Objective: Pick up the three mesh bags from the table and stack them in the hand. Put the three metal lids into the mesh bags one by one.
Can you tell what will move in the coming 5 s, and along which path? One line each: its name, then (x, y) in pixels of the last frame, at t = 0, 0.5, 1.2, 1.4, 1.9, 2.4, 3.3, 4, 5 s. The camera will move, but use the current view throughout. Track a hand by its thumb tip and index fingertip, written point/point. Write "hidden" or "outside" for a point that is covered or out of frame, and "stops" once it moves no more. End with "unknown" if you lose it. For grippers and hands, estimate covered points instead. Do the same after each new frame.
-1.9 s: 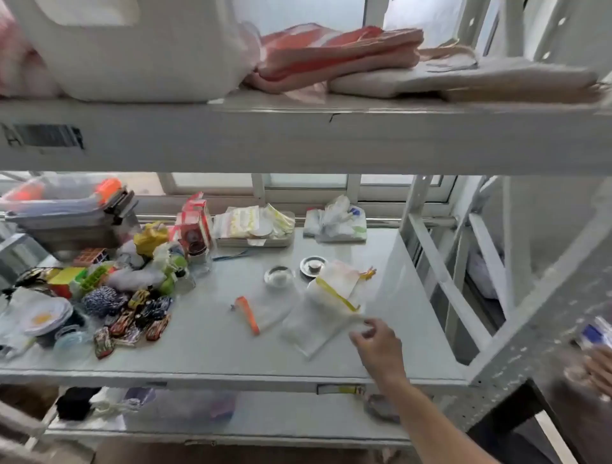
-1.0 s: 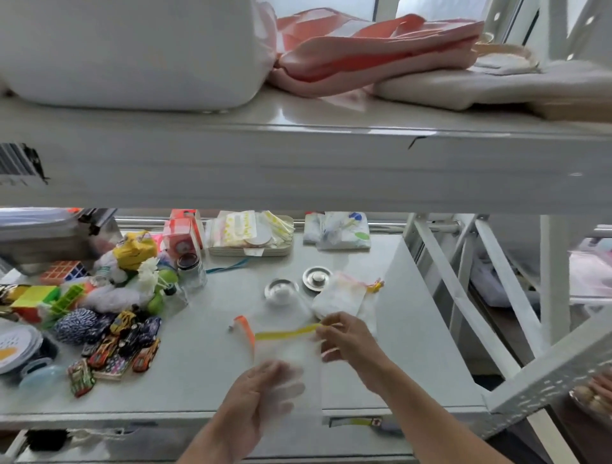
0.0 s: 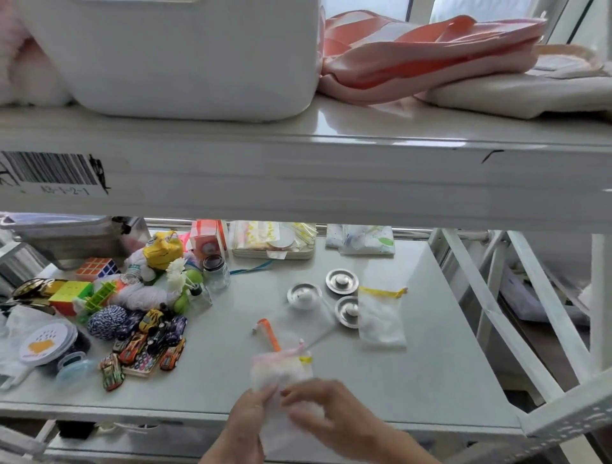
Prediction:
large mesh bag with yellow trim: (296, 407) (259, 420) (285, 409) (292, 414) hidden hidden hidden hidden hidden
mesh bag with pink trim: (283, 383) (253, 418) hidden hidden hidden hidden hidden hidden hidden
mesh bag with orange trim: (296, 326) (291, 328) (277, 407) (286, 414) (277, 407) (276, 418) (269, 416) (273, 406) (247, 446)
small mesh bag with yellow trim: (382, 318) (382, 318) (382, 318) (380, 308) (286, 393) (283, 411) (278, 406) (279, 401) (256, 436)
large metal lid: (351, 312) (351, 312) (351, 312) (351, 312) (351, 312) (349, 310) (264, 414) (269, 396) (242, 454)
medium metal lid: (304, 296) (304, 296) (304, 296) (304, 296) (304, 296) (304, 296) (300, 296) (270, 383) (234, 440)
small metal lid: (341, 281) (341, 281) (341, 281) (341, 281) (341, 281) (341, 281) (341, 281) (341, 281) (255, 358)
left hand: (278, 378)/(298, 384) (246, 408)/(253, 411) (265, 387)/(281, 383) (277, 397)/(291, 389) (306, 389)/(307, 401) (267, 403)/(274, 408) (273, 400)/(281, 393) (277, 369)/(283, 361) (238, 459)/(246, 433)
right hand: (292, 410)/(285, 403) (315, 331)/(317, 336) (358, 358)/(360, 332) (385, 343)/(385, 343) (280, 440)/(280, 435) (339, 323)/(353, 308) (295, 312)/(305, 293) (266, 411)/(271, 372) (251, 381)/(258, 353)

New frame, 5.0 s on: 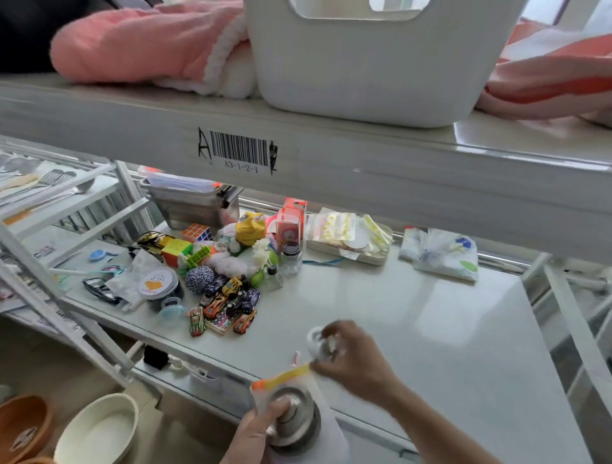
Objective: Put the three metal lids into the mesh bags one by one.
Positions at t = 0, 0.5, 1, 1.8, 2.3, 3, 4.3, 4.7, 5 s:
mesh bag with orange trim: (298, 423) (265, 416) (229, 409) (251, 390) (266, 388) (270, 402) (269, 406) (244, 395) (236, 398)
small mesh bag with yellow trim: (308, 417) (272, 411) (235, 405) (258, 385) (273, 385) (277, 396) (277, 398) (254, 385) (247, 388)
large metal lid: (295, 428) (261, 421) (225, 414) (249, 398) (265, 384) (265, 384) (276, 390) (333, 353) (332, 355)
medium metal lid: (290, 413) (255, 407) (218, 400) (240, 385) (260, 370) (343, 324) (345, 315) stops
small metal lid: (322, 345) (230, 423) (255, 379) (355, 283) stops
right hand: (315, 366)/(324, 342) (222, 424)/(219, 389) (258, 390)/(265, 390) (360, 297)/(366, 297) (283, 344)/(285, 350) (348, 342)/(349, 345) (295, 397)/(297, 390) (343, 365)/(348, 366) (346, 369)/(348, 368)

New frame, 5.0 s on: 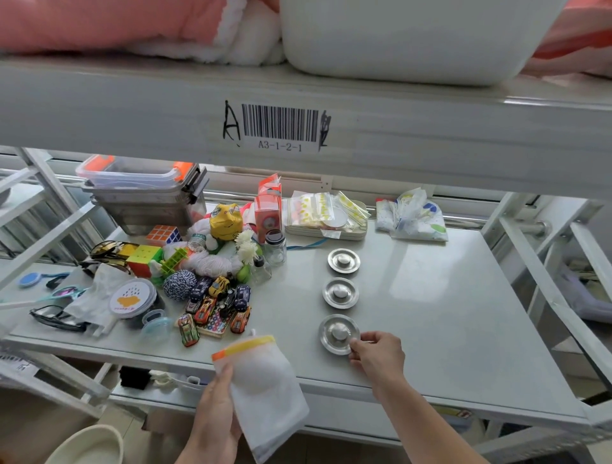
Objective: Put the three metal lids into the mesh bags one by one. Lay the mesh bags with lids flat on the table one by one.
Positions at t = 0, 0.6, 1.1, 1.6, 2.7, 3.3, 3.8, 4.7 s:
large mesh bag with yellow trim: hidden hidden hidden (332, 399) (345, 397) (350, 379) (352, 382) (373, 383)
mesh bag with pink trim: hidden hidden hidden hidden hidden (362, 385) (364, 385) (388, 390)
mesh bag with orange trim: (259, 399) (290, 412) (327, 394) (341, 400) (358, 399) (442, 360) (464, 282) (459, 281)
small mesh bag with yellow trim: (268, 387) (296, 397) (369, 386) (407, 263) (396, 274) stops
left hand: (239, 360)/(254, 365) (266, 365)/(284, 363) (303, 345)/(322, 350) (309, 359)/(328, 363) (337, 356)/(345, 358) (339, 341)/(357, 344) (334, 345)/(358, 344) (373, 349)/(376, 350)
right hand: (354, 345)/(356, 343) (342, 353)/(340, 365) (375, 363)/(375, 353) (415, 256)/(429, 249) (382, 323)/(378, 338) (452, 338)/(445, 339) (477, 284)/(485, 280) (414, 337)/(412, 356)

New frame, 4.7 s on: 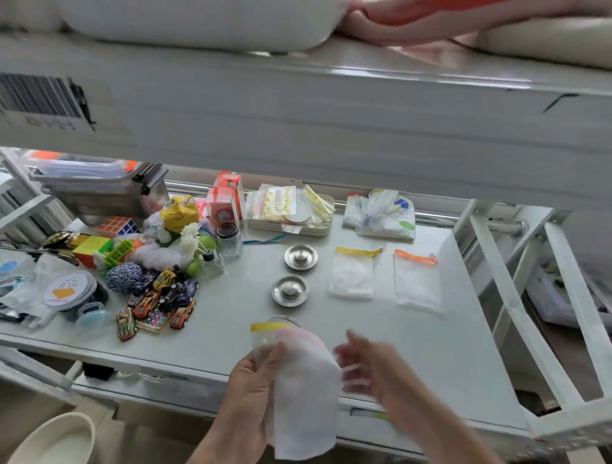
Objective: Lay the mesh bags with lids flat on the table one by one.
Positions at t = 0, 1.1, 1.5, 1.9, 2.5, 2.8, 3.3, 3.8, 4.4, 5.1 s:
large mesh bag with yellow trim: (296, 387) (246, 403) (286, 398) (408, 388) (431, 362) (424, 363) stops
mesh bag with pink trim: (305, 394) (351, 343) stops
left hand: (287, 351)/(297, 352) (226, 352)/(247, 364) (272, 347)/(296, 360) (395, 365)/(396, 362) (407, 371)/(401, 339) (399, 368)/(394, 337) (354, 295)/(359, 279) (351, 296)/(357, 283) (360, 326)/(363, 298) (356, 354)/(363, 324)
right hand: (342, 340)/(336, 359) (370, 349)/(377, 338) (372, 349)/(384, 348) (422, 374)/(421, 362) (461, 370)/(472, 350) (457, 371)/(468, 350) (445, 314)/(449, 297) (428, 305)/(428, 290) (429, 349)/(433, 321) (417, 377)/(425, 345)

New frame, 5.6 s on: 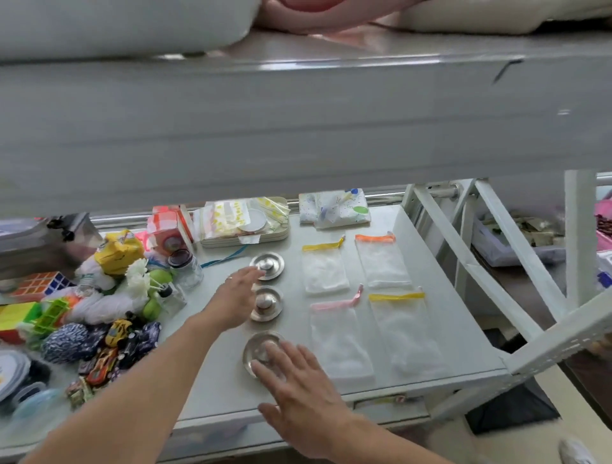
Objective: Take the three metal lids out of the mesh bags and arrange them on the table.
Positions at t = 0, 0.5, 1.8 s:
left hand: (248, 292)/(262, 272) (258, 279)/(274, 265) (256, 281)/(265, 264)
right hand: (262, 415)/(257, 369) (247, 429)/(253, 383) (249, 435)/(256, 386)

